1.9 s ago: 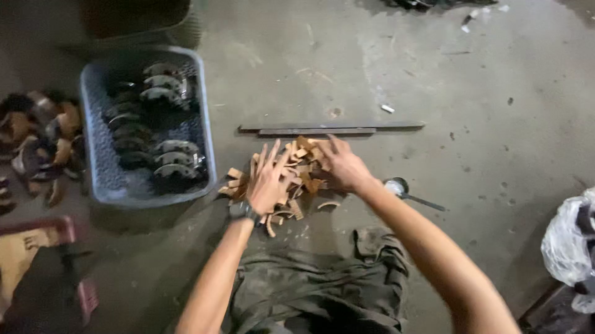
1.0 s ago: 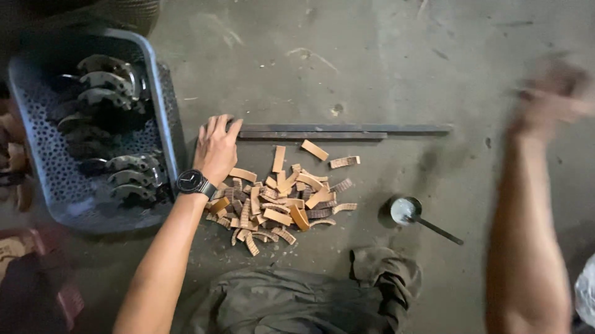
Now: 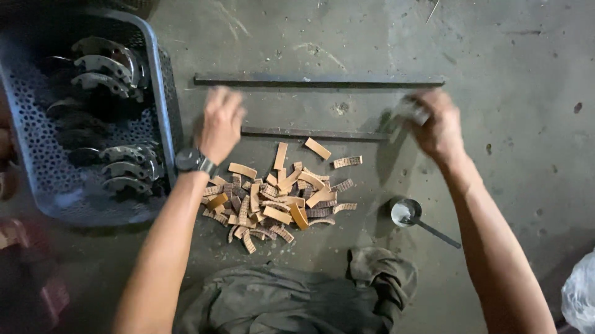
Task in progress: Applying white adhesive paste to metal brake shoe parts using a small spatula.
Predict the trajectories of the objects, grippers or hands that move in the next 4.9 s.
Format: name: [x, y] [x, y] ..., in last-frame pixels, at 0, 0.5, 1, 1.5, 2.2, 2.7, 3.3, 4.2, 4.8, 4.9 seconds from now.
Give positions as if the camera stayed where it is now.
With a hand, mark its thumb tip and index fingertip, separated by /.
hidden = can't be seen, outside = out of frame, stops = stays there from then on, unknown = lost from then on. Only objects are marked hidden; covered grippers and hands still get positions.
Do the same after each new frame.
short metal bar: [314, 134] [317, 139] [318, 150] [324, 162] stops
small tin of white paste: [404, 212] [404, 212] [404, 212] [404, 212] [395, 209] [322, 217] [315, 216] [325, 219] [320, 231] [323, 220]
small spatula: [432, 232] [432, 232] [432, 232] [432, 232] [384, 232] [345, 232] [338, 235] [329, 242] [341, 219] [325, 229]
pile of tan brake lining pieces: [277, 198] [277, 198] [277, 198] [268, 214] [255, 208] [252, 233] stops
left hand: [240, 109]/[241, 100] [253, 140]/[255, 136] [252, 153]/[255, 146] [281, 245]/[272, 211] [338, 228]/[337, 211] [296, 210]/[323, 200] [278, 211]/[313, 213] [290, 211]/[319, 209] [286, 247]/[319, 225] [310, 233]/[326, 214]
right hand: [399, 119]/[407, 97] [398, 141]/[392, 127] [391, 154]/[387, 144] [297, 230]/[308, 207] [394, 236]/[411, 203] [331, 283]/[349, 214] [364, 298]/[348, 268] [336, 299]/[329, 279] [338, 268]/[341, 262] [328, 271]/[341, 279]

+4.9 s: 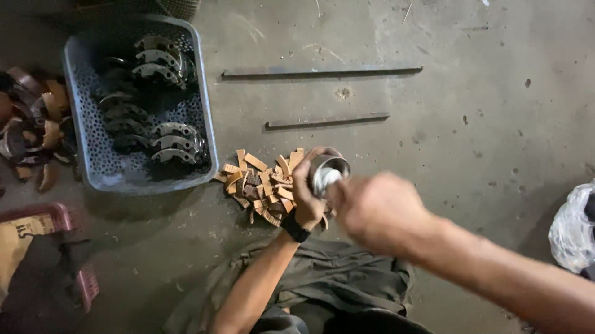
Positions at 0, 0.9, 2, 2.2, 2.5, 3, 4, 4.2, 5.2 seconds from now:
small tin of white paste: [328, 175] [329, 174] [330, 177] [327, 189] [330, 177] [318, 173] [323, 173] [324, 171] [332, 172]
small spatula: [331, 186] [351, 184] [345, 165] [345, 204] [337, 188] [344, 181] [337, 162] [336, 175] [343, 159]
left hand: [324, 167]/[335, 154] [318, 162]/[328, 146] [307, 155]/[334, 160] [306, 178]/[325, 161] [308, 156]/[333, 157] [297, 171]/[310, 151] [301, 159]/[321, 151] [299, 154]/[321, 148] [312, 156]/[333, 156]
right hand: [342, 195]/[354, 203] [353, 186]/[354, 191] [362, 176]/[368, 161] [347, 208]/[350, 211] [348, 205]/[350, 196] [344, 179]/[343, 185] [340, 165]/[349, 172] [351, 192]/[343, 178] [361, 170]/[366, 157]

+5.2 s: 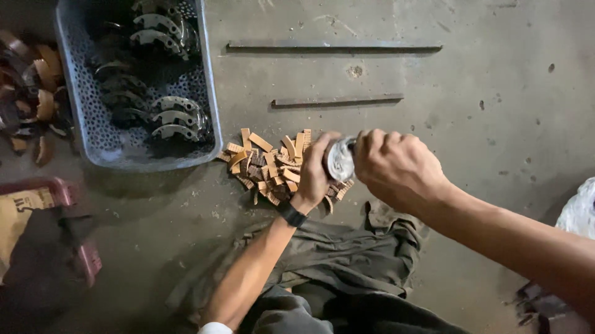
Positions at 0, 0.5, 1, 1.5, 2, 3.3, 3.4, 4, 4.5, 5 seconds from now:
small tin of white paste: [341, 159] [332, 156] [324, 161] [331, 165] [334, 152] [327, 151] [328, 153] [323, 148] [316, 150] [309, 147]
small spatula: [352, 145] [342, 154] [338, 187] [345, 153] [352, 140] [344, 158] [336, 162] [341, 139] [333, 167] [323, 166]
left hand: [323, 142]/[344, 142] [309, 138]/[332, 132] [309, 158]/[323, 136] [313, 139]/[335, 142] [308, 135]/[331, 132] [303, 131]/[327, 128] [303, 133]/[327, 130] [298, 127]/[323, 131] [294, 131]/[317, 131] [284, 129]/[306, 124]
right hand: [376, 159]/[382, 146] [349, 162]/[363, 158] [347, 187]/[343, 192] [371, 167]/[371, 154] [365, 157]/[369, 152] [360, 178]/[365, 172] [349, 177]/[354, 180] [351, 146]/[359, 149] [350, 173]/[356, 178] [339, 182]/[334, 176]

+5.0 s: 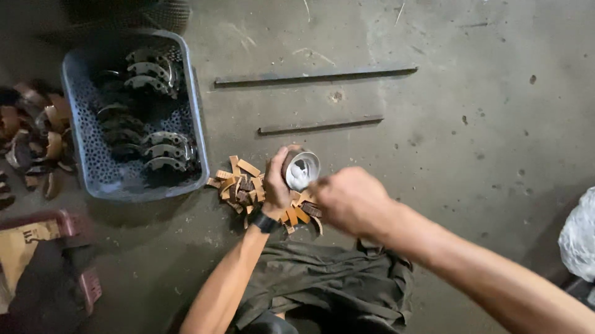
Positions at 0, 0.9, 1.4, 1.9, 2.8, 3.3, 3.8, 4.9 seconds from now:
small tin of white paste: [301, 170] [311, 177] [310, 179] [306, 179] [314, 179] [319, 180] [314, 179] [325, 167]
small spatula: [310, 185] [314, 189] [313, 193] [316, 195] [324, 170] [326, 168] [324, 188] [358, 181]
left hand: [277, 155]/[298, 149] [291, 159]/[311, 158] [289, 160]/[309, 158] [285, 159]/[303, 159] [289, 162]/[310, 159] [298, 160]/[321, 161] [293, 162]/[312, 162] [304, 160]/[324, 153]
right hand: [324, 199]/[321, 193] [325, 205]/[327, 201] [334, 215]/[332, 205] [338, 211]/[339, 204] [332, 176]/[338, 177] [340, 178]/[343, 176] [345, 212]/[335, 195] [366, 193]/[362, 185]

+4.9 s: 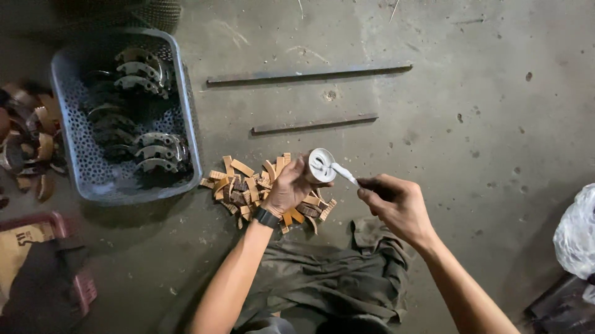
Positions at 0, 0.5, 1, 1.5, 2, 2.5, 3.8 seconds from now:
small tin of white paste: [321, 165] [333, 164] [342, 169] stops
small spatula: [353, 180] [355, 181] [356, 174] [355, 181] [354, 181] [357, 181] [364, 224]
curved metal brake shoe: hidden hidden hidden hidden hidden [27, 93] [332, 212]
left hand: [299, 158]/[320, 150] [338, 188]/[323, 139] [279, 185]/[270, 166] [104, 103]/[98, 103] [137, 104]/[114, 98] [13, 116]/[18, 112] [333, 250]/[330, 231]
right hand: [362, 192]/[358, 184] [361, 192]/[362, 182] [365, 186]/[359, 186] [361, 191]/[357, 197] [362, 192]/[357, 190] [365, 190]/[359, 186] [373, 230]/[374, 219]

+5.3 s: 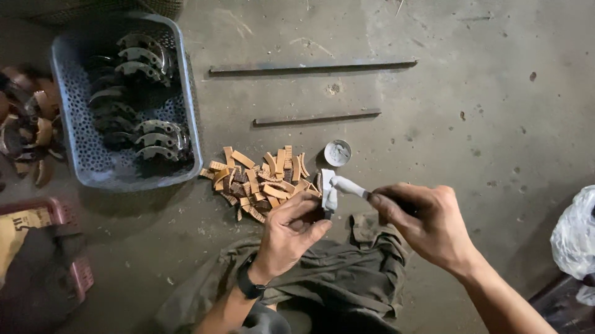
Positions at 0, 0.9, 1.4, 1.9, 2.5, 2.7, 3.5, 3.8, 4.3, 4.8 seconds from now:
long metal bar: [313, 67] [313, 67] [313, 67] [313, 67] [313, 67] [313, 67] [313, 67] [313, 67] [316, 68] [292, 76]
small spatula: [363, 193] [359, 196] [367, 194] [353, 211] [370, 198] [372, 196] [400, 175] [425, 75] [429, 44] [425, 57]
curved metal brake shoe: [328, 190] [330, 192] [330, 192] [329, 191] [344, 205] [346, 210] [357, 67] [360, 66] [329, 61] [363, 58]
left hand: [327, 225]/[324, 215] [330, 227]/[329, 212] [329, 226]/[329, 212] [331, 227]/[327, 212] [335, 236]/[334, 218] [336, 243]/[335, 224] [356, 82]/[351, 80] [360, 81]/[356, 76] [331, 79]/[325, 73] [368, 72]/[361, 69]
right hand: [377, 202]/[373, 196] [376, 205]/[373, 199] [378, 199]/[378, 201] [371, 220]/[371, 213] [383, 203]/[381, 202] [386, 201]/[383, 205] [407, 183]/[399, 186] [422, 87]/[427, 83] [419, 58]/[420, 48] [411, 72]/[415, 63]

